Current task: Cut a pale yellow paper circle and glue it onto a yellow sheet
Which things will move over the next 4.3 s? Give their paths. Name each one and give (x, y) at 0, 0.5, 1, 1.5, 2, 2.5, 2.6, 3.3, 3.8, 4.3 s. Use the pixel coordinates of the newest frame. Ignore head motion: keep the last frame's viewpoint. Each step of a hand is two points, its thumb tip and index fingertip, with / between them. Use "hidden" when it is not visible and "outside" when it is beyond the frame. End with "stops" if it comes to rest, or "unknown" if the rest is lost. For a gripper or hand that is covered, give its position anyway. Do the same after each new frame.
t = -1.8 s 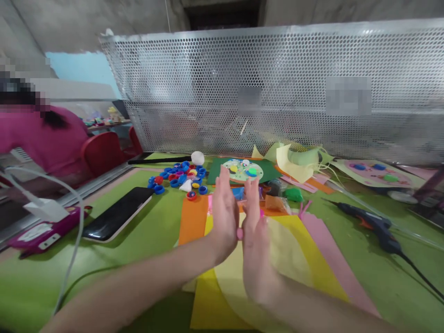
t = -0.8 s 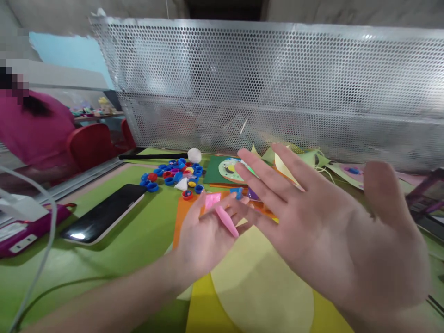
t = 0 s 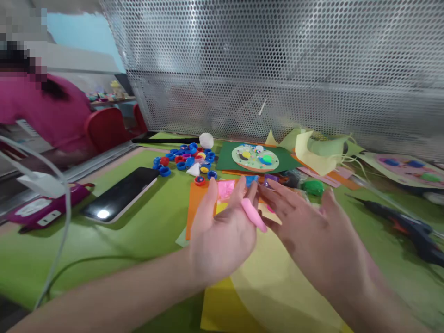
pink clay roll: (254, 215) (276, 253) (248, 216) (262, 205) (257, 213) (262, 208) (261, 209) (261, 213) (263, 217) (259, 220)
left hand: (212, 179)/(251, 179) (272, 221)/(273, 202) (224, 185)/(249, 186) (269, 199)/(271, 185) (264, 195)/(267, 193) (262, 192)/(263, 184) (260, 191)/(260, 183) (269, 199)/(266, 192) (270, 203)/(267, 212) (271, 206)/(265, 220)
right hand: (318, 191)/(265, 183) (303, 176)/(268, 168) (250, 231)/(246, 217) (267, 213)/(262, 209) (259, 231)/(256, 218) (274, 219)/(265, 215) (268, 223)/(262, 215) (262, 222)/(266, 231) (270, 221)/(273, 232) (263, 226)/(271, 237)

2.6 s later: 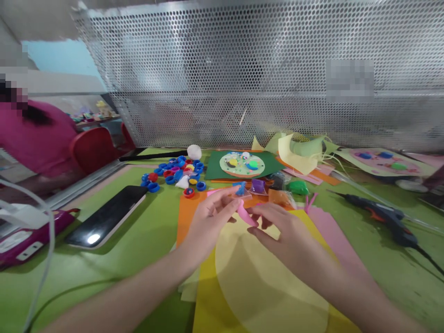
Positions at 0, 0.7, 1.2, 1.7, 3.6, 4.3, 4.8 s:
pink clay roll: (246, 216) (246, 219) (248, 223) (246, 226) (258, 271) stops
left hand: (241, 199)/(242, 191) (249, 206)/(248, 199) (250, 209)/(249, 218) (252, 212)/(249, 226) (242, 174)/(222, 139) unknown
right hand: (253, 229)/(246, 222) (245, 229)/(251, 236) (253, 227)/(257, 237) (248, 232)/(258, 242) unknown

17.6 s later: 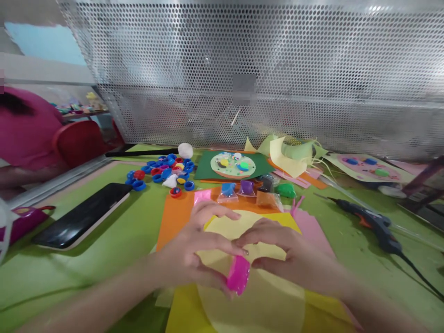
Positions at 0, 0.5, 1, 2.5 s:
pink clay roll: (237, 259) (237, 259) (237, 259) (226, 251)
magenta bottle cap: (238, 275) (244, 284) (266, 216) (250, 252)
left hand: (235, 289)/(242, 257) (241, 294)/(249, 264) (239, 291)/(235, 209) (228, 250)/(229, 204)
right hand: (250, 263)/(238, 253) (249, 277)/(244, 270) (270, 219)/(268, 219) (253, 248)/(254, 248)

